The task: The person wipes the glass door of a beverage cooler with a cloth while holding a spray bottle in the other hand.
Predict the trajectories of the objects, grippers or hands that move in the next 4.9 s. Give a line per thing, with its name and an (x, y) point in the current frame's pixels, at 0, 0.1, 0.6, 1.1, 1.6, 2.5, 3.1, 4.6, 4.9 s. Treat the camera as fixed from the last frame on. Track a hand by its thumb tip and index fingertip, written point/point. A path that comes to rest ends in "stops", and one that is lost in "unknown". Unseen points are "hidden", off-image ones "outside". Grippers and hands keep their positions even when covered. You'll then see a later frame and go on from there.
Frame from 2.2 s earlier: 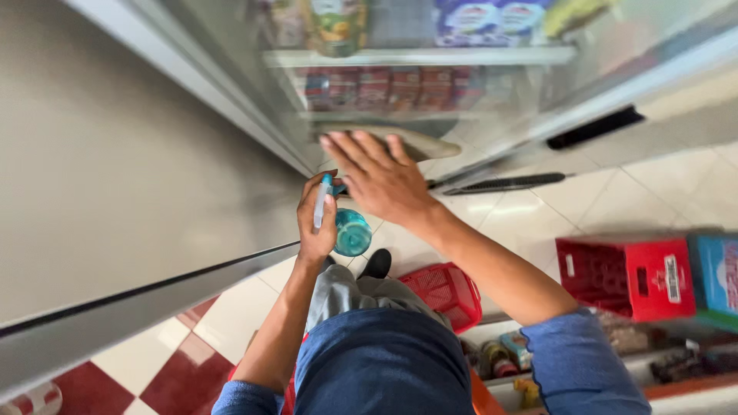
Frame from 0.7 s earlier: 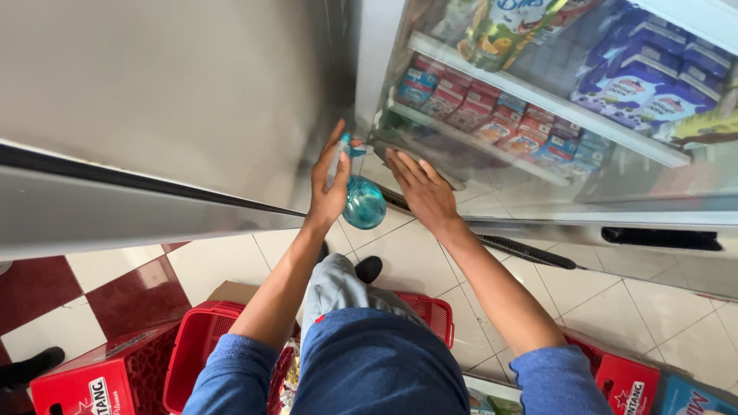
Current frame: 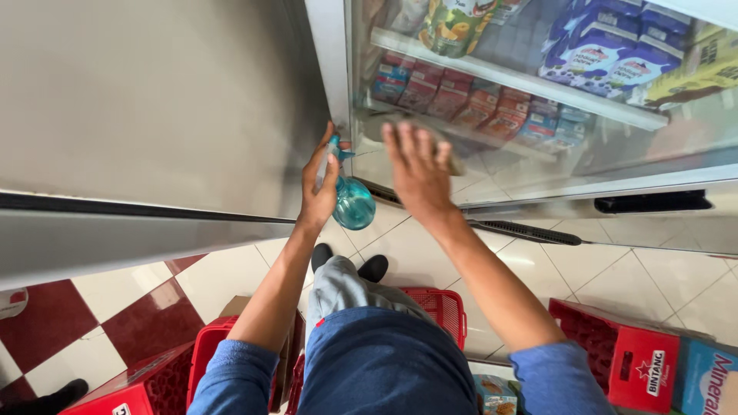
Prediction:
teal spray bottle: (349, 196) (353, 196) (412, 219) (455, 234) (447, 249) (416, 181) (413, 157) (328, 97) (288, 78)
olive-gray cleaning cloth: (413, 141) (391, 140) (488, 192) (527, 215) (485, 293) (491, 157) (492, 129) outside outside
left hand: (333, 155)/(333, 129) (338, 158)/(339, 135) (412, 188)/(419, 176) (467, 203)/(475, 199) (486, 221)/(479, 222) (419, 155)/(426, 147) (414, 154)/(421, 142) (324, 54)/(336, 35) (269, 26)/(300, 15)
right hand: (402, 162)/(391, 132) (397, 164)/(366, 136) (467, 193)/(476, 196) (518, 212)/(547, 221) (511, 312)/(498, 290) (478, 146)/(499, 148) (442, 125)/(488, 123) outside outside

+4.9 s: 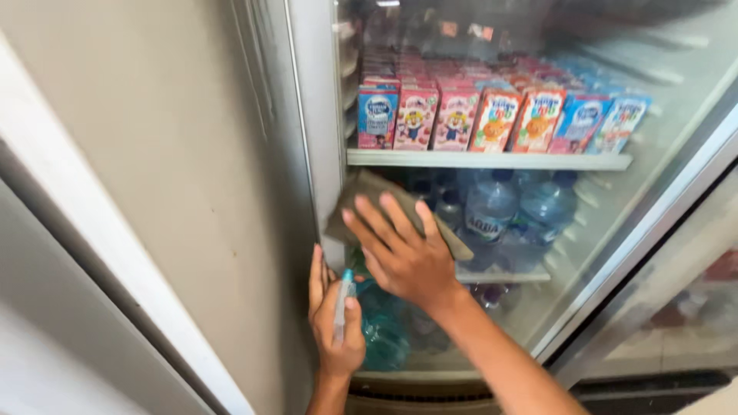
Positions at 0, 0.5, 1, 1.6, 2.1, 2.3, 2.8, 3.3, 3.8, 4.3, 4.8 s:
teal spray bottle: (374, 329) (359, 329) (419, 296) (520, 295) (426, 294) (401, 298) (396, 306) (435, 324) (444, 340) (414, 340) (401, 336)
olive-gray cleaning cloth: (392, 217) (422, 159) (465, 209) (619, 217) (419, 191) (408, 204) (404, 219) (560, 261) (607, 213) (412, 247) (476, 260)
left hand: (349, 297)/(359, 277) (335, 282)/(348, 274) (406, 260)/(408, 247) (557, 238)/(539, 246) (408, 266)/(408, 248) (381, 267)/(385, 250) (369, 285)/(382, 264) (436, 300)/(431, 281) (450, 310)/(444, 293) (395, 322)/(395, 302) (383, 314)/(393, 302)
right hand: (365, 244)/(348, 210) (395, 196)/(396, 152) (446, 239)/(454, 211) (625, 214)/(636, 187) (414, 207)/(414, 173) (397, 224)/(379, 196) (391, 242)/(375, 215) (551, 262)/(583, 246) (585, 220)/(618, 191) (397, 272)/(389, 244) (453, 276)/(462, 252)

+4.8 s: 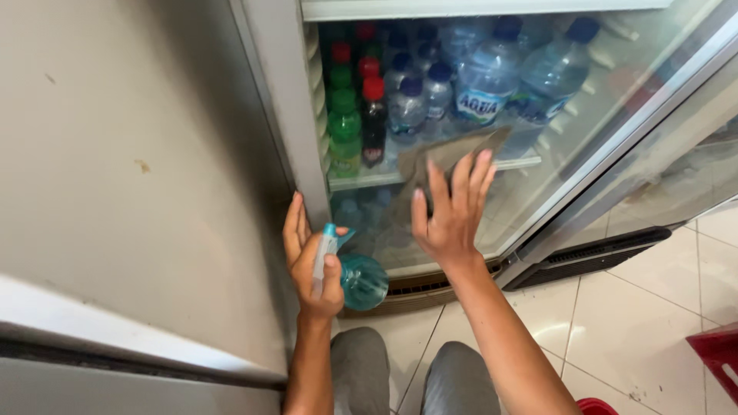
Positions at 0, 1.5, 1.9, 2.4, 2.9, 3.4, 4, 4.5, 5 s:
teal spray bottle: (354, 276) (364, 278) (344, 280) (374, 289) (388, 295) (399, 338) outside outside outside
olive-gray cleaning cloth: (447, 171) (508, 196) (394, 178) (432, 222) (486, 231) (414, 279) (420, 344) (393, 398) outside
left hand: (329, 254)/(344, 231) (366, 262)/(368, 241) (313, 270)/(330, 242) (370, 274)/(373, 250) (390, 273)/(388, 254) (392, 320)/(403, 298) (435, 412)/(450, 398) outside outside
right hand: (419, 191)/(431, 161) (516, 186)/(552, 166) (364, 201)/(372, 167) (405, 230)/(415, 204) (491, 223)/(527, 210) (425, 284)/(428, 256) (443, 355)/(431, 320) (420, 382)/(391, 364) outside

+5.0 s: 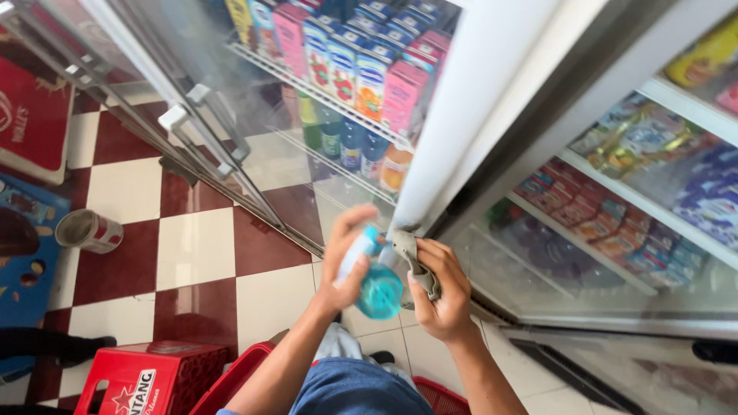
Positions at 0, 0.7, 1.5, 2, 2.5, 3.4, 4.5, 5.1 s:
teal spray bottle: (376, 281) (235, 151) (197, 94) (173, 90) (172, 78) outside outside outside
olive-gray cleaning cloth: (415, 267) outside (263, 37) outside (234, 32) outside outside outside
left hand: (366, 257)/(380, 241) (193, 102)/(238, 106) (169, 31)/(201, 48) (126, 43)/(164, 42) (134, 33)/(164, 32) outside outside outside
right hand: (413, 271)/(413, 248) (254, 40)/outside (250, 63)/(218, 20) outside (223, 77)/(200, 22) outside outside outside

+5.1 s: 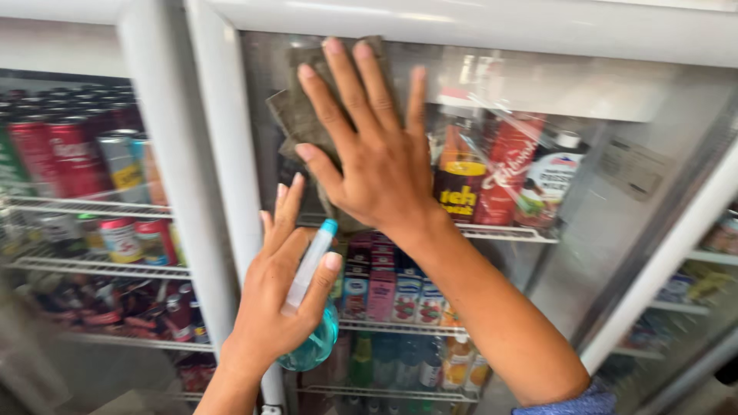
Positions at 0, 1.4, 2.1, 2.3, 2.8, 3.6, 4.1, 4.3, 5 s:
teal spray bottle: (310, 319) (458, 360) (308, 363) (359, 352) (506, 338) (432, 355) (427, 367) (363, 374) (265, 399)
olive-gray cleaning cloth: (334, 121) (694, 188) (302, 186) (369, 212) (668, 287) (488, 207) (628, 226) (461, 208) (322, 266)
left hand: (337, 256)/(324, 244) (474, 325)/(474, 301) (275, 325)/(297, 293) (340, 295)/(357, 284) (555, 261)/(529, 274) (441, 310)/(448, 294) (429, 344)/(436, 323) (336, 352)/(357, 328) (231, 363)/(255, 342)
right hand: (295, 148)/(303, 69) (666, 174)/outside (275, 240)/(271, 162) (345, 260)/(347, 201) (706, 278)/(699, 253) (451, 242)/(477, 183) (599, 234)/(666, 209) (424, 240)/(459, 197) (312, 304)/(282, 259)

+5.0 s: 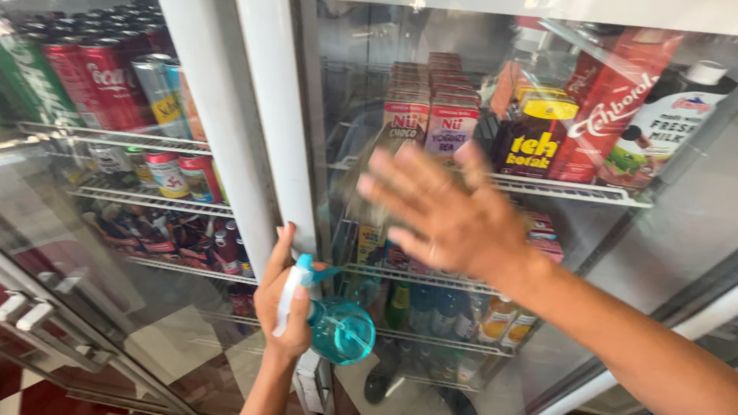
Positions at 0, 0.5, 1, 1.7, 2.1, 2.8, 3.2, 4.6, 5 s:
teal spray bottle: (333, 320) (314, 328) (313, 338) (359, 322) (437, 323) (508, 341) (551, 352) (601, 373) (566, 362)
olive-gray cleaning cloth: (404, 190) (356, 225) (332, 201) (381, 209) (703, 226) (678, 193) outside (735, 410) (698, 229)
left hand: (300, 284)/(318, 263) (310, 290)/(314, 273) (314, 297)/(315, 275) (371, 304)/(360, 285) (452, 304)/(443, 281) (522, 329)/(515, 297) (561, 339)/(558, 306) (637, 343)/(618, 335) (569, 339)/(568, 321)
right hand: (386, 231)/(361, 178) (352, 256)/(328, 210) (298, 236)/(291, 182) (355, 231)/(347, 187) (672, 222)/outside (620, 213)/(684, 168) (722, 273)/outside outside (645, 260)/(718, 247)

